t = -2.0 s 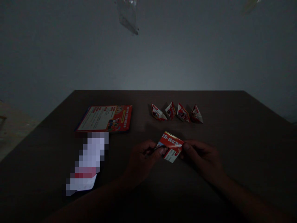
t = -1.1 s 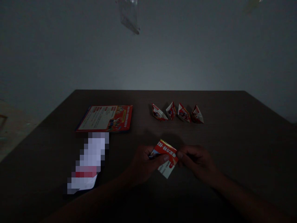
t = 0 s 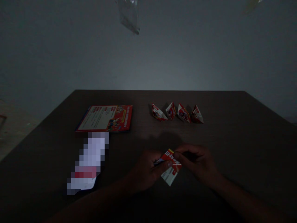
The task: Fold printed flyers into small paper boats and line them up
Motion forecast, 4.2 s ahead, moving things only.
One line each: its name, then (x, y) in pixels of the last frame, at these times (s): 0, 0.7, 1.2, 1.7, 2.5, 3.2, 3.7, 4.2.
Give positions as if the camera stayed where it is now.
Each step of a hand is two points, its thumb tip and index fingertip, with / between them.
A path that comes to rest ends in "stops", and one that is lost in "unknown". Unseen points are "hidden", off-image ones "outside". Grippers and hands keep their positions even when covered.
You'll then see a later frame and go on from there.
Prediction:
red and white folded flyer: (169, 167) (172, 171) (168, 163) (170, 168) (171, 176) (172, 175) (168, 159) (168, 163)
left hand: (172, 163)/(171, 170) (175, 167)/(173, 176) (171, 159)/(167, 165) (172, 161)/(167, 169) (175, 169)/(165, 177) (178, 172)/(167, 177) (171, 161)/(169, 156) (172, 162)/(169, 159)
right hand: (175, 155)/(174, 158) (175, 157)/(173, 158) (177, 153)/(176, 153) (175, 156)/(175, 158) (172, 163)/(171, 166) (173, 160)/(174, 164) (179, 152)/(180, 154) (178, 153)/(177, 155)

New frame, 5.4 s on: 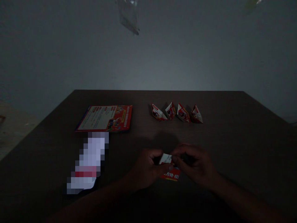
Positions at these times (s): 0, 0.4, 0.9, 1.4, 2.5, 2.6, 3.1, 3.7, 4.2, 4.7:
red and white folded flyer: (170, 167) (170, 168) (170, 171) (169, 164) (169, 170) (169, 170) (164, 155) (168, 159) (167, 158) (170, 160)
left hand: (175, 168)/(167, 169) (176, 169)/(168, 172) (177, 172)/(171, 175) (175, 165)/(168, 167) (172, 167)/(166, 171) (171, 167)/(167, 171) (167, 154)/(164, 154) (169, 158)/(163, 147) (163, 158)/(162, 144) (173, 182)/(176, 167)
right hand: (174, 158)/(172, 161) (174, 160)/(170, 161) (172, 162)/(169, 164) (176, 154)/(175, 157) (172, 163)/(171, 162) (171, 163)/(170, 164) (174, 160)/(171, 150) (177, 150)/(178, 146) (176, 150)/(178, 152) (175, 151)/(176, 154)

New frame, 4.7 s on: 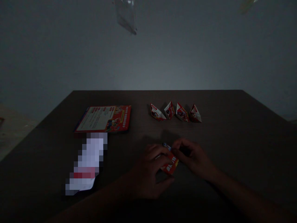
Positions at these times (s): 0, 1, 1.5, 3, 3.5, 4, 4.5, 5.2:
red and white folded flyer: (169, 159) (163, 155) (162, 153) (163, 153) (164, 155) (164, 156) (164, 156) (166, 156)
left hand: (172, 181)/(175, 166) (165, 167)/(164, 158) (154, 158)/(156, 159) (154, 150)/(152, 152) (154, 150)/(152, 154) (155, 151)/(152, 154) (155, 150)/(152, 154) (163, 166)/(169, 153)
right hand: (173, 150)/(174, 153) (175, 162)/(168, 161) (173, 158)/(168, 157) (173, 151)/(169, 146) (174, 150)/(172, 151) (173, 151)/(168, 149) (173, 151)/(166, 149) (173, 151)/(167, 152)

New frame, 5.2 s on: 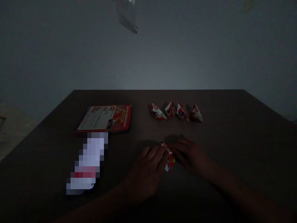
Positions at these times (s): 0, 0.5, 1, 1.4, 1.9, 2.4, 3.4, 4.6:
left hand: (164, 166)/(170, 154) (165, 169)/(170, 156) (162, 168)/(168, 156) (161, 168)/(167, 155) (162, 170)/(165, 162) (158, 168)/(157, 169) (161, 169)/(165, 165) (165, 171)/(166, 163)
right hand: (174, 152)/(168, 152) (173, 151)/(168, 152) (172, 150)/(167, 150) (172, 150)/(167, 150) (170, 153)/(167, 148) (170, 152)/(168, 147) (172, 151)/(169, 148) (180, 153)/(177, 150)

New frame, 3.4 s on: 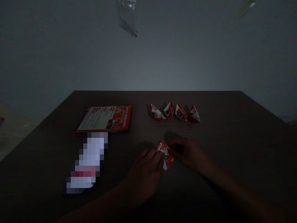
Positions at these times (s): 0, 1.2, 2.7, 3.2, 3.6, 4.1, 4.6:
red and white folded flyer: (165, 155) (165, 155) (164, 157) (164, 152) (173, 143) (174, 147) (177, 141)
left hand: (159, 167)/(163, 163) (163, 169)/(165, 162) (166, 153)/(166, 156) (164, 158)/(161, 145) (163, 166)/(165, 163) (167, 171)/(170, 157) (165, 174)/(171, 166)
right hand: (170, 150)/(167, 148) (178, 152)/(175, 150) (177, 149)/(177, 146) (177, 145)/(179, 153) (184, 138)/(185, 146) (183, 140)/(179, 143) (185, 143)/(184, 141)

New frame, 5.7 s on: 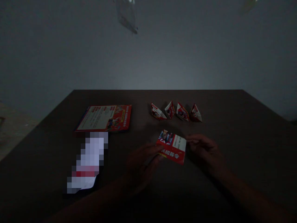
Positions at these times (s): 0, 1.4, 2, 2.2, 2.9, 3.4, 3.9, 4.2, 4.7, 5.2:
left hand: (159, 157)/(164, 151) (157, 149)/(158, 153) (159, 150)/(157, 155) (159, 149)/(156, 156) (164, 154)/(161, 146) (167, 158)/(165, 164) (170, 160)/(165, 168) (168, 158)/(163, 168) (169, 157)/(162, 170) (166, 153)/(165, 169)
right hand: (190, 145)/(186, 139) (180, 148)/(180, 149) (178, 148)/(180, 151) (179, 148)/(181, 152) (178, 149)/(184, 154) (174, 155)/(178, 144) (174, 161)/(174, 145) (173, 159)/(172, 142) (174, 158)/(174, 143) (176, 156)/(175, 141)

